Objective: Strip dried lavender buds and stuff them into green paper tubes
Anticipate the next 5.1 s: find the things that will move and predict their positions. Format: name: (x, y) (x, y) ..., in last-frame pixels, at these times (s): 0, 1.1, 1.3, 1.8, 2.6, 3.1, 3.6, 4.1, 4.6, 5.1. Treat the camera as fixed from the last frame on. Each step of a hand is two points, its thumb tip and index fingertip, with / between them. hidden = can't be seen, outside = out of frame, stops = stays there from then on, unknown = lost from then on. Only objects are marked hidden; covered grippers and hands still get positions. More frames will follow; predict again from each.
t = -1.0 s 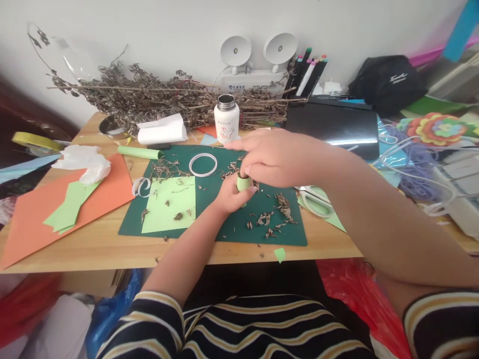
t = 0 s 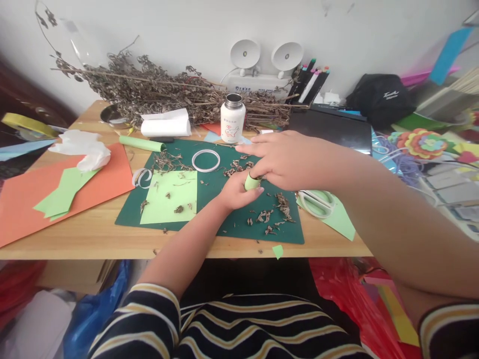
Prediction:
leafy dried lavender sprig: (284, 205) (284, 205) (284, 205) (284, 205) (284, 205) (285, 213) (279, 214) (267, 163) (267, 151) (269, 151)
right hand: (265, 175)/(259, 185) (271, 181)/(260, 180) (264, 179)/(261, 184) (284, 178)/(277, 173) (288, 211)/(281, 207) (281, 221)/(281, 204) (282, 216)/(279, 215) (266, 164)/(260, 163) (267, 155)/(269, 152) (274, 156)/(277, 150)

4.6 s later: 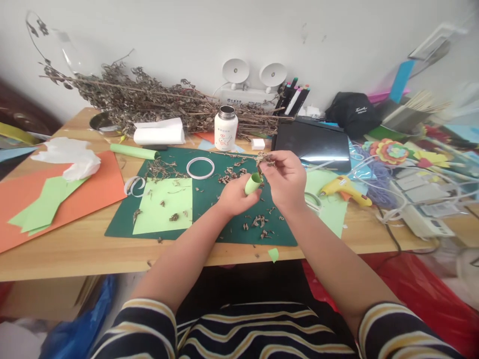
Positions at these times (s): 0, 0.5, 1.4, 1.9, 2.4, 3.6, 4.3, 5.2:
leafy dried lavender sprig: (263, 160) (264, 160) (271, 164) (241, 181) (245, 187) (251, 170) hidden hidden
right hand: (262, 163)/(263, 160) (268, 164)/(271, 159) (261, 173)/(262, 168) (262, 178)/(257, 179) (264, 178)/(260, 189) (256, 177)/(250, 184) (254, 175)/(240, 169) (249, 186)/(256, 193)

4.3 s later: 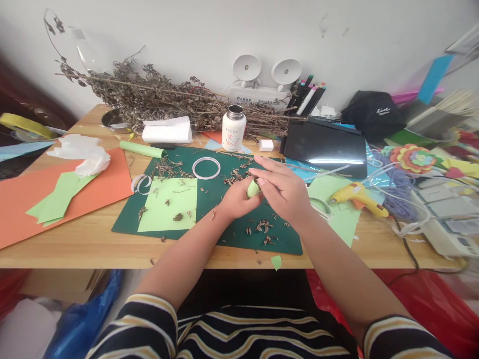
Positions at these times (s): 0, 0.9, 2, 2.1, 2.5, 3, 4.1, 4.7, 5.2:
green paper tube: (253, 188) (253, 190) (256, 189) (257, 188) (257, 190) (256, 188) (221, 177) (222, 180) (224, 180)
left hand: (262, 194)/(258, 191) (262, 196)/(260, 194) (264, 197)/(259, 195) (264, 197)/(260, 195) (264, 198)/(257, 196) (264, 197)/(258, 195) (215, 156)/(221, 169) (216, 163)/(224, 173) (217, 161)/(226, 174)
right hand: (260, 180)/(246, 173) (253, 192)/(260, 199) (269, 198)/(259, 195) (272, 195)/(264, 196) (265, 199)/(272, 196) (283, 185)/(275, 193) (242, 212)/(228, 186) (240, 203)/(227, 197) (239, 201)/(228, 199)

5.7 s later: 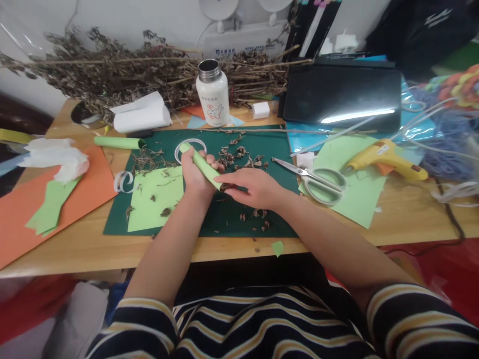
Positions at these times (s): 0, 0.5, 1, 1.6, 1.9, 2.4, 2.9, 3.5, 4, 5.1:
green paper tube: (204, 167) (204, 166) (204, 167) (191, 164) (191, 160) (221, 150) (242, 159) (210, 152) (221, 153) (225, 149)
left hand: (191, 146)/(201, 157) (192, 146)/(203, 158) (196, 149)/(205, 158) (170, 146)/(187, 153) (170, 136)/(190, 150) (209, 147)/(214, 146) (246, 174)/(243, 153) (230, 153)/(222, 145) (227, 151)/(228, 156) (232, 147)/(230, 162)
right hand: (227, 189)/(211, 182) (224, 190)/(208, 183) (224, 188)/(208, 186) (291, 158)/(288, 144) (305, 190)/(299, 176) (286, 172)/(276, 159) (268, 141)/(263, 135) (263, 134)/(256, 141) (247, 182)/(231, 162) (233, 202)/(227, 177)

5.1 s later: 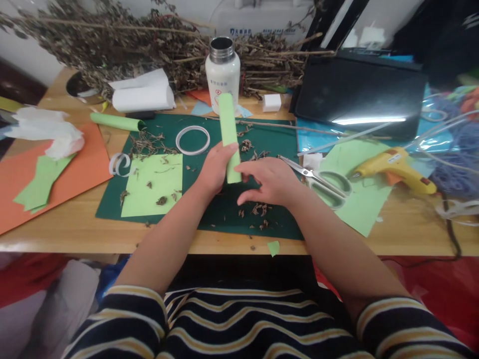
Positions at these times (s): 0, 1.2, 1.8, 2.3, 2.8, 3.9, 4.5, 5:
green paper tube: (230, 139) (187, 125) (192, 124) (204, 128) (208, 131) (201, 129) (198, 127) (193, 128)
left hand: (238, 138)/(234, 153) (195, 112)/(199, 132) (217, 125)/(207, 134) (227, 136)/(216, 140) (228, 138)/(218, 141) (222, 133)/(213, 136) (220, 131)/(211, 136) (213, 125)/(205, 132)
right hand: (233, 196)/(229, 169) (272, 149)/(256, 150) (263, 154)/(251, 149) (265, 147)/(256, 143) (271, 142)/(264, 138) (270, 144)/(266, 142) (273, 153)/(270, 156) (267, 159)/(268, 162)

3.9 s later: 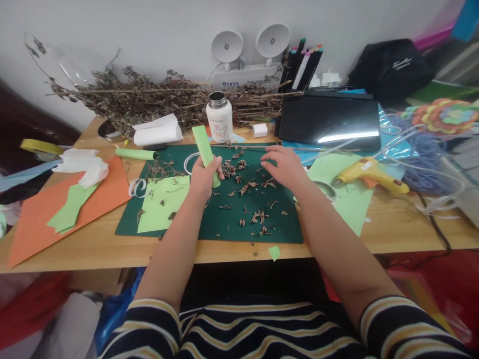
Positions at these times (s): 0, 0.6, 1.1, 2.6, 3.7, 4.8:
green paper tube: (206, 156) (203, 154) (200, 155) (226, 179) (222, 163) (236, 175)
pinch of dried lavender buds: (269, 182) (269, 182) (266, 180) (228, 172) hidden hidden
thin dried lavender sprig: hidden hidden hidden hidden (257, 212) (259, 168)
left hand: (222, 157)/(215, 160) (220, 156)/(213, 160) (215, 152)/(209, 157) (233, 180)/(233, 179) (233, 170)/(228, 174) (243, 180)/(240, 181)
right hand: (262, 163)/(259, 161) (266, 169)/(264, 172) (261, 175)/(263, 177) (239, 170)/(232, 179) (256, 215)/(258, 212) (259, 162)/(258, 162)

